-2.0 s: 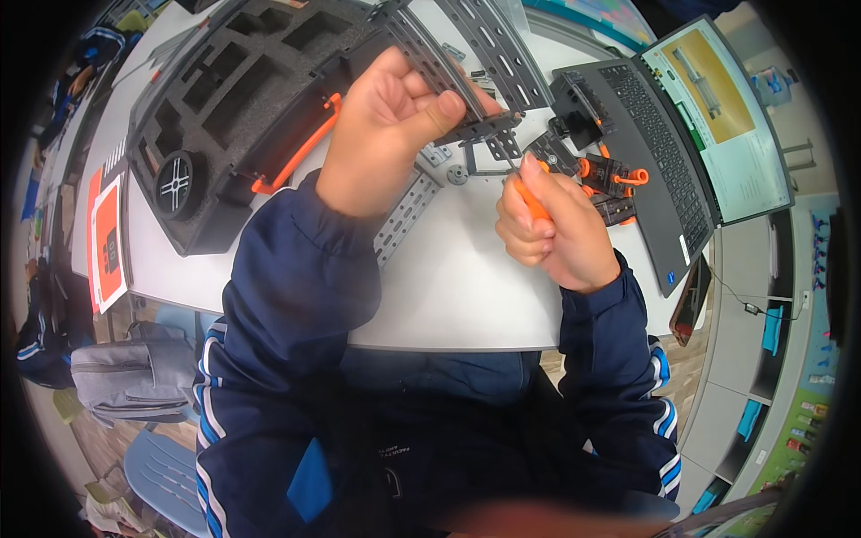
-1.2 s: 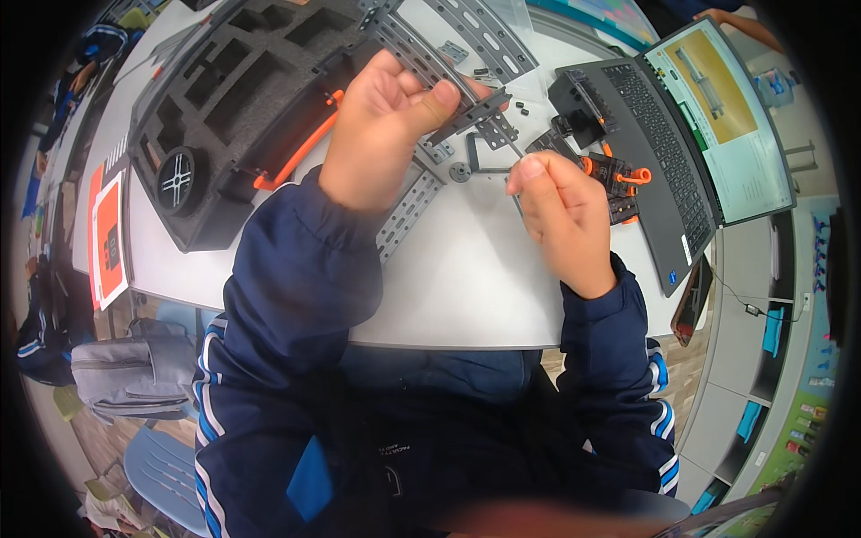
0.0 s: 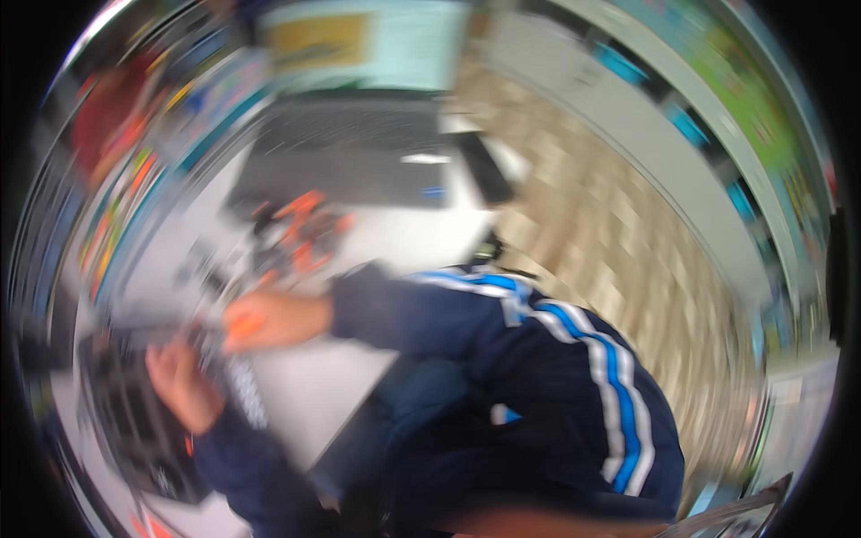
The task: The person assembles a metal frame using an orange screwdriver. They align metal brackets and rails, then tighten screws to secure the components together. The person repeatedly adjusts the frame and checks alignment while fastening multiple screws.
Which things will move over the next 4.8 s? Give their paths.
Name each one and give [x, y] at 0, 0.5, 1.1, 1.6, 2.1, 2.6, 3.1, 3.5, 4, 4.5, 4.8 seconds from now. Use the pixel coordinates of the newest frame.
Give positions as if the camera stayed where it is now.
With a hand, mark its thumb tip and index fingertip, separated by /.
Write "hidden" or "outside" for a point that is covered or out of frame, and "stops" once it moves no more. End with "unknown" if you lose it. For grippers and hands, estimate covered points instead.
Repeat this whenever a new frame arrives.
gray perforated metal frame: [172, 343] hidden hidden hidden hidden [138, 331] [133, 328] [133, 334] [133, 336] [137, 332] [142, 338]
orange screwdriver: [243, 325] hidden hidden hidden [240, 339] [223, 328] [220, 321] [226, 315] [226, 325] [225, 324] [227, 311]
left hand: [185, 344]/[171, 343] [272, 230]/[263, 221] [308, 219]/[297, 203] [289, 224]/[279, 205] [170, 319]/[157, 296] [162, 340]/[144, 327] [158, 339]/[144, 324] [152, 339]/[144, 330] [154, 339]/[141, 329] [162, 339]/[144, 327] [164, 343]/[143, 333]
right hand: [232, 354]/[238, 337] [300, 296]/[303, 337] [414, 293]/[400, 326] [395, 291]/[381, 319] [221, 345]/[231, 366] [215, 320]/[234, 340] [217, 326]/[226, 335] [220, 326]/[226, 322] [215, 316]/[222, 332] [221, 328]/[224, 333] [219, 321]/[218, 311]

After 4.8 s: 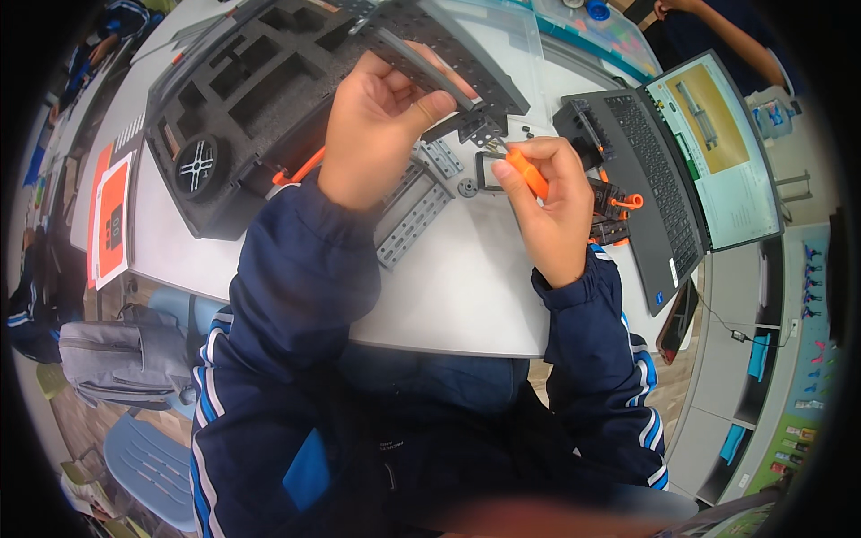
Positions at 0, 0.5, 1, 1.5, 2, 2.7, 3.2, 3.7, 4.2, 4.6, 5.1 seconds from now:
gray perforated metal frame: [437, 61] [412, 96] [416, 153] [409, 133] [402, 116] [390, 105] [393, 97] [400, 93] [409, 76] [408, 71] [411, 68]
orange screwdriver: [522, 167] [567, 156] [610, 161] [603, 151] [599, 139] [585, 149] [590, 138] [582, 149] [578, 143] stops
left hand: [454, 97]/[442, 59] [460, 104]/[432, 79] [429, 147]/[441, 117] [435, 111]/[427, 90] [451, 106]/[419, 82] [450, 105]/[411, 79] [452, 107]/[421, 81] [460, 107]/[428, 81] [455, 100]/[443, 87] [454, 100]/[455, 81] [454, 100]/[454, 79]
right hand: [505, 161]/[513, 154] [557, 157]/[566, 139] [602, 159]/[621, 140] [617, 162]/[642, 145] [639, 162]/[637, 137] [637, 150]/[607, 152] [621, 149]/[608, 120] [626, 141]/[594, 152] [592, 158]/[598, 139] [612, 152]/[586, 168] [601, 149]/[598, 125]

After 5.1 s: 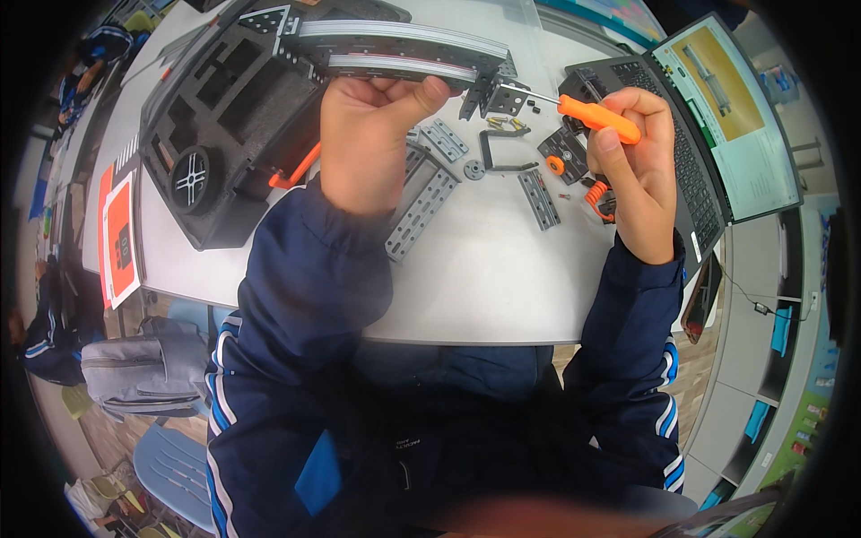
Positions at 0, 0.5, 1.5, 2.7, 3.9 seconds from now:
gray perforated metal frame: [393, 51] [392, 58] [368, 63] [370, 56] [392, 43]
orange screwdriver: [585, 114] [582, 121] [584, 108] [583, 96] [576, 107]
left hand: [444, 79]/[442, 57] [449, 86]/[440, 70] [430, 78]/[410, 65] [432, 74]/[437, 53] [441, 71]/[454, 51]
right hand: [611, 119]/[605, 93] [630, 110]/[591, 124] [627, 119]/[619, 112] [625, 118]/[618, 88] [604, 122]/[602, 93]

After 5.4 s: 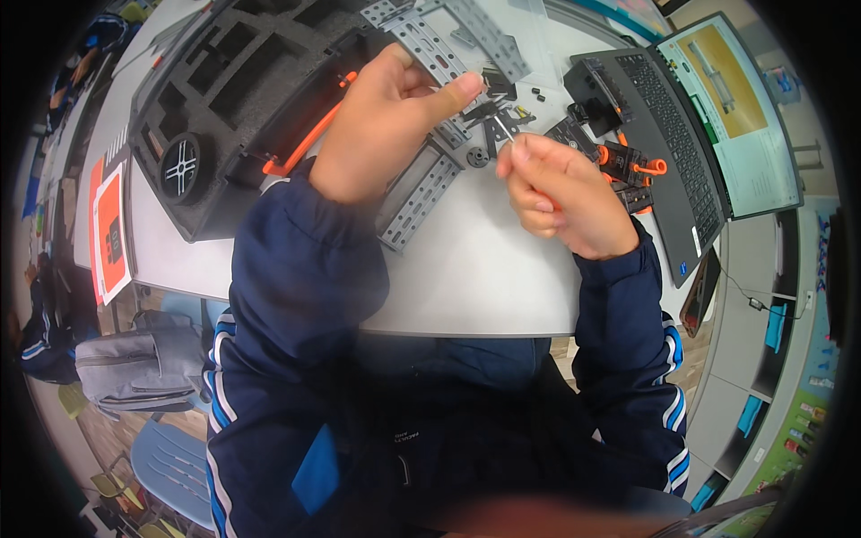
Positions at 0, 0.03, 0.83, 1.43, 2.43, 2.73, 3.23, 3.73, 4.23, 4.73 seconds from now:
gray perforated metal frame: [452, 47] [450, 47] [467, 52] [484, 61] [434, 37] [445, 39] [444, 40] [449, 41] [497, 81] [498, 74]
orange screwdriver: [515, 144] [515, 145] [526, 177] hidden [566, 141] [570, 140] [564, 144] [578, 143] [607, 133] [599, 134]
left hand: [476, 81]/[475, 68] [472, 81]/[468, 68] [471, 70]/[480, 58] [497, 91]/[508, 73] [474, 77]/[484, 54] [480, 84]/[489, 65] [477, 85]/[484, 58] [482, 91]/[478, 59] [513, 145]/[503, 98] [507, 150]/[492, 92]
right hand: [521, 142]/[507, 175] [518, 144]/[504, 174] [522, 139]/[501, 173] [520, 135]/[540, 185] [538, 139]/[553, 118] [543, 135]/[558, 123] [538, 144]/[550, 129] [556, 132]/[561, 116] [565, 119]/[559, 114] [565, 120]/[563, 111]

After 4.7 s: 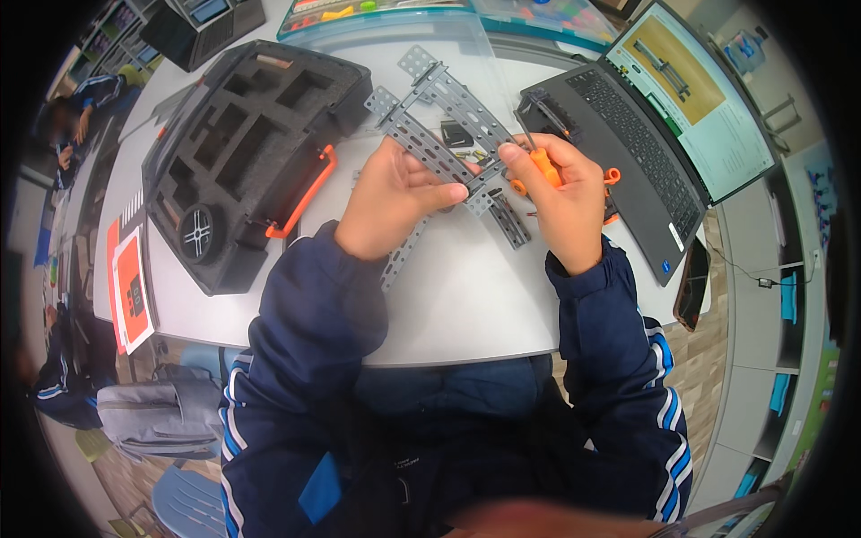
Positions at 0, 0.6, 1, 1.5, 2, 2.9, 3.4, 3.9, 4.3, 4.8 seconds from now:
gray perforated metal frame: [444, 128] [434, 122] [395, 103] [406, 108] [408, 107] [395, 100] [384, 98] [384, 97] [387, 99] [381, 95]
orange screwdriver: [541, 160] [547, 158] [526, 170] [525, 180] [511, 194] [517, 165] [505, 165] [502, 166] [500, 157] [498, 154]
left hand: [463, 192]/[445, 144] [454, 183]/[435, 141] [430, 156]/[422, 117] [440, 157]/[421, 125] [438, 161]/[422, 124] [427, 151]/[419, 124] [419, 146]/[403, 122] [420, 146]/[398, 120] [423, 149]/[401, 120] [416, 145]/[400, 117]
right hand: [506, 155]/[507, 147] [515, 149]/[512, 119] [502, 157]/[505, 154] [494, 166]/[494, 175] [498, 161]/[498, 167] [498, 169]/[504, 146] [494, 166]/[507, 146] [491, 176]/[492, 171] [500, 165]/[502, 152] [505, 163]/[504, 144]

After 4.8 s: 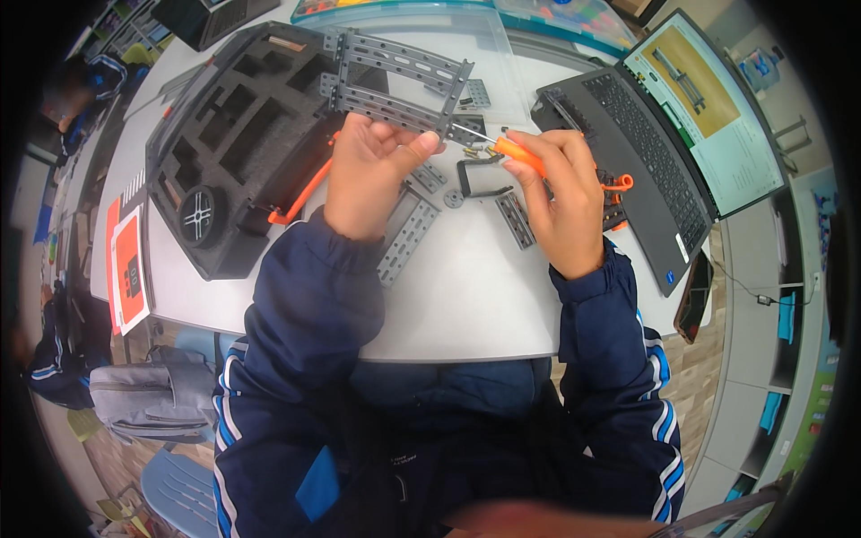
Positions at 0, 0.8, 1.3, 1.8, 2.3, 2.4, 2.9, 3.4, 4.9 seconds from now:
gray perforated metal frame: [397, 83] [400, 84] [405, 84] [409, 78] [415, 72] [415, 73] [414, 68] [416, 65] [360, 195]
orange screwdriver: [514, 152] [513, 151] [505, 158] [505, 164] [507, 171] [507, 173] [506, 172] [506, 172] [516, 170]
left hand: [430, 137]/[415, 107] [429, 137]/[412, 106] [430, 136]/[415, 106] [428, 137]/[415, 109] [429, 136]/[419, 111] [429, 137]/[420, 109] [430, 134]/[421, 102] [429, 133]/[420, 101] [402, 161]/[360, 157]
right hand: [520, 162]/[520, 142] [515, 158]/[514, 142] [515, 156]/[502, 155] [519, 155]/[497, 178] [519, 156]/[503, 183] [518, 157]/[503, 185] [518, 156]/[500, 183] [520, 155]/[499, 184] [512, 179]/[506, 156]

